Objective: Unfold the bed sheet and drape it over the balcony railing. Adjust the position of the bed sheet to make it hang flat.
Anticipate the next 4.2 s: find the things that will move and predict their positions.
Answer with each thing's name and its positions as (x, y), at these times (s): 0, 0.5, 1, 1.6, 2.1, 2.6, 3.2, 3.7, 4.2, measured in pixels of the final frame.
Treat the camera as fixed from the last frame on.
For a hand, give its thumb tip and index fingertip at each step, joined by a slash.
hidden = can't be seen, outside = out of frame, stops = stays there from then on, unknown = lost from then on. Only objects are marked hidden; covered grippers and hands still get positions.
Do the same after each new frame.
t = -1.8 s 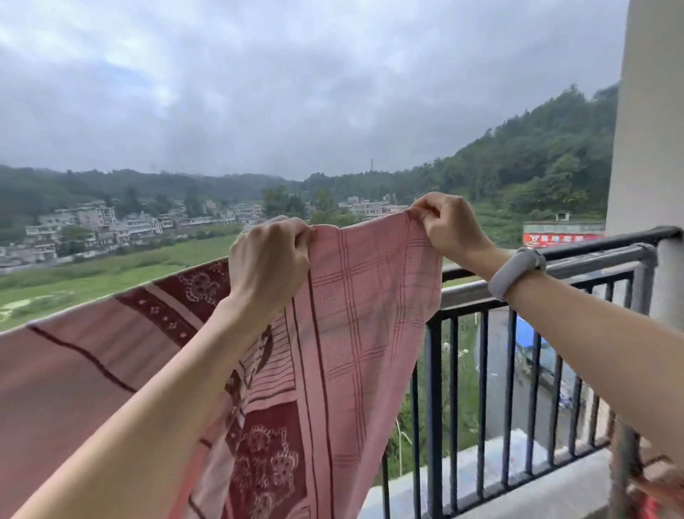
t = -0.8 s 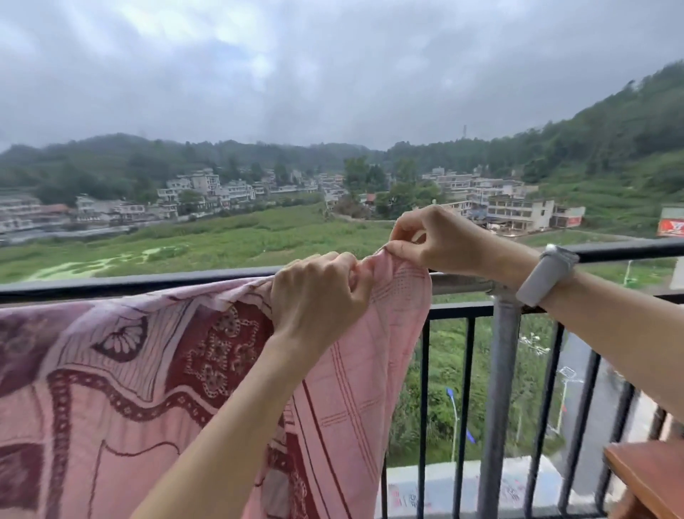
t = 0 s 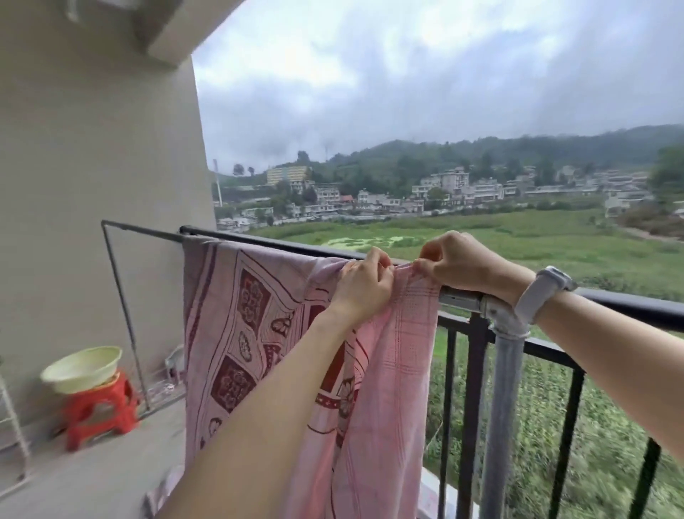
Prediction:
pink patterned bed sheet: (294, 332) (351, 357) (404, 395) (313, 348) (207, 344) (343, 185) (387, 298) (388, 348) (383, 315)
left hand: (391, 267)/(390, 269) (445, 294)/(431, 296) (382, 270)/(378, 271) (253, 204)/(256, 209) (173, 277)/(163, 290) (367, 115)/(361, 118) (444, 258)/(437, 268) (416, 250)/(405, 245) (416, 256)/(393, 241)
right hand: (415, 258)/(418, 269) (433, 248)/(432, 258) (440, 210)/(436, 225) (321, 223)/(335, 233) (218, 219)/(208, 226) (436, 96)/(435, 87) (462, 291)/(437, 276) (419, 255)/(410, 262) (440, 193)/(424, 186)

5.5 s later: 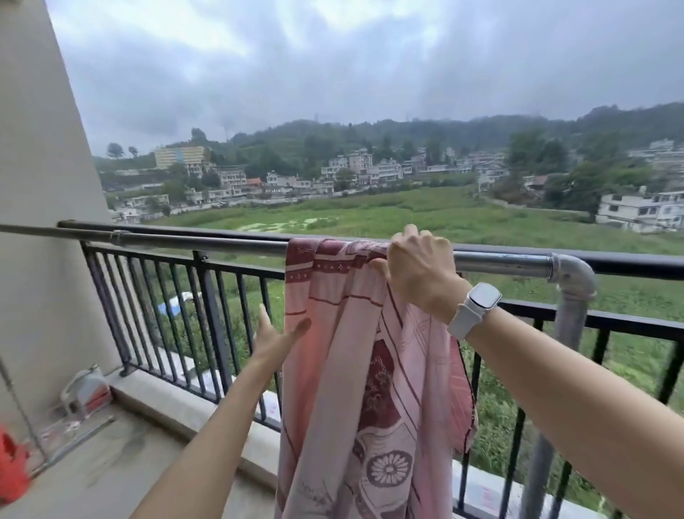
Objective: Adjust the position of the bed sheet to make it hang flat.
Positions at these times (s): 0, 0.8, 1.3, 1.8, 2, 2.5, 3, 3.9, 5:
pink patterned bed sheet: (369, 375) (308, 213) (344, 267) (283, 291) (279, 301) (282, 272) (272, 286) (206, 323) (171, 247)
left hand: (317, 317)/(264, 302) (222, 74)/(222, 68) (347, 202)/(344, 159) (313, 217)/(321, 201) (263, 210)/(275, 214) (227, 181)/(225, 197) (248, 180)/(248, 184) (130, 235)/(139, 246) (135, 165)/(137, 166)
right hand: (369, 257)/(399, 246) (389, 62)/(386, 64) (377, 182)/(384, 189) (271, 238)/(278, 239) (280, 224)/(282, 227) (329, 132)/(335, 136) (239, 220)/(249, 215) (217, 218)/(223, 198) (191, 160)/(198, 154)

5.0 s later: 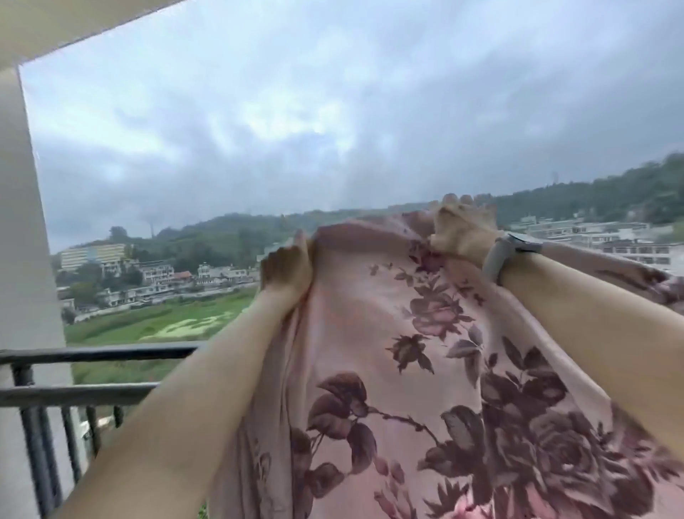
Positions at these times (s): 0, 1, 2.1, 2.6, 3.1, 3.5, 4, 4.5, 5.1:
pink patterned bed sheet: (427, 385) outside (203, 514) outside outside (77, 408) outside outside outside
left hand: (311, 246)/(303, 248) (229, 505)/(238, 510) (180, 325)/(189, 320) (9, 449)/(2, 410) outside (89, 304)/(93, 296) outside outside outside
right hand: (434, 230)/(434, 221) (258, 376)/(268, 381) (180, 338)/(187, 333) (84, 412)/(84, 379) (49, 292)/(66, 296) (100, 294)/(110, 291) outside outside outside

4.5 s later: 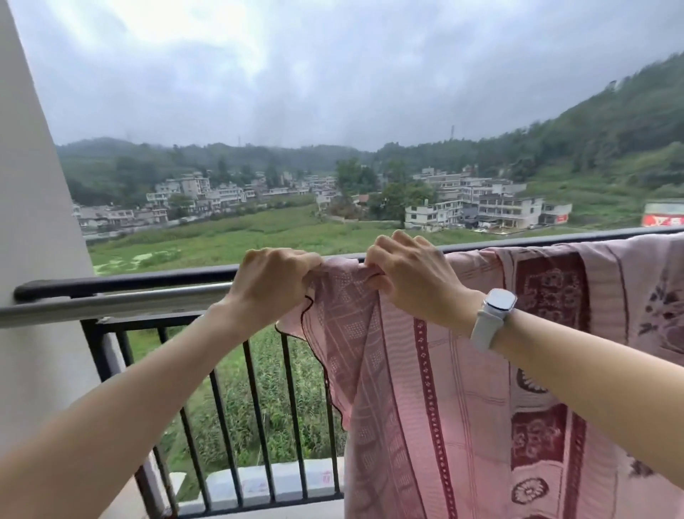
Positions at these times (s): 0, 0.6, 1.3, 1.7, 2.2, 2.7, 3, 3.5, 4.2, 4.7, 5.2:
pink patterned bed sheet: (497, 385) (406, 360) (393, 387) (358, 365) (358, 365) (376, 436) (369, 418) (435, 411) (432, 428) (405, 431) (374, 434)
left hand: (309, 270)/(316, 271) (298, 234)/(302, 222) (251, 212)/(257, 215) (238, 238)/(230, 247) (215, 359)/(211, 345) (210, 376)/(213, 384) (194, 353)/(193, 348) outside/(333, 461) outside outside (238, 332)/(233, 346)
right hand: (375, 278)/(371, 264) (324, 224)/(320, 220) (300, 221)/(292, 221) (265, 233)/(265, 218) (224, 362)/(241, 324) (277, 380)/(285, 374) (331, 392)/(338, 386) (335, 420)/(336, 422) (382, 454)/(394, 457) (307, 483)/(309, 481) (271, 410)/(276, 379)

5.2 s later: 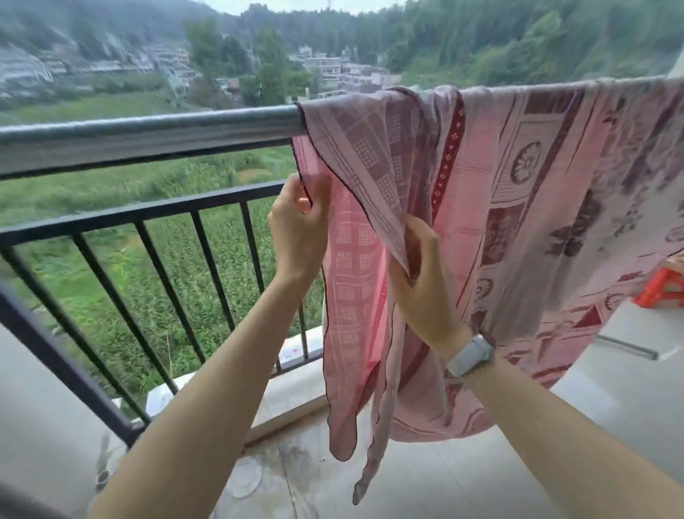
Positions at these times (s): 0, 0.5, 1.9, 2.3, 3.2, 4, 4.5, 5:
pink patterned bed sheet: (486, 251) (397, 272) (246, 286) (154, 322) (126, 334) (90, 332) (573, 177) (573, 177)
left hand: (334, 176)/(332, 192) (133, 211)/(155, 230) outside outside outside outside (128, 143)/(115, 145) (464, 110)/(439, 87)
right hand: (389, 251)/(398, 217) (173, 226)/(159, 216) outside outside outside outside (230, 121)/(230, 112) (509, 129)/(497, 95)

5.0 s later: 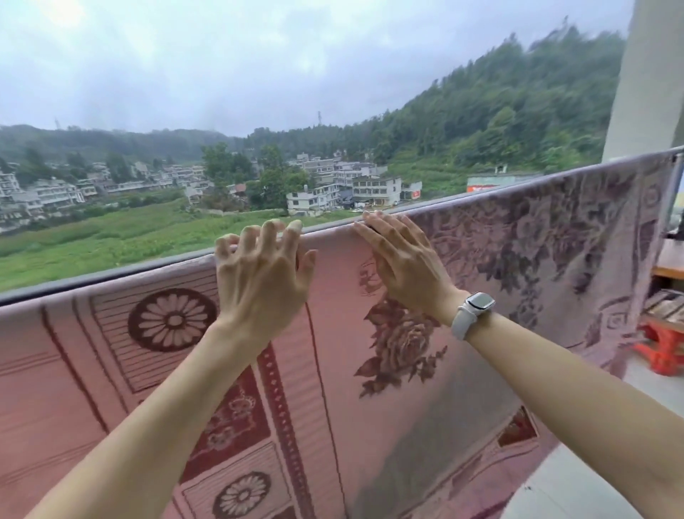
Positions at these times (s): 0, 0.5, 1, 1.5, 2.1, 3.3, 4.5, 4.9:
pink patterned bed sheet: (374, 353) (374, 353) (374, 353) (374, 353) outside outside (661, 172) outside
left hand: (310, 249)/(291, 228) (498, 207)/(479, 204) (635, 162)/(623, 149) (675, 169)/(670, 166) (672, 143)/(675, 143) outside/(683, 115) (654, 136)/(657, 135) (683, 140)/outside
right hand: (378, 252)/(360, 224) (541, 202)/(526, 180) (662, 166)/(651, 155) outside/(681, 157) (670, 149)/(660, 146) (661, 121)/(665, 118) (619, 163)/(619, 164) (668, 148)/(665, 146)

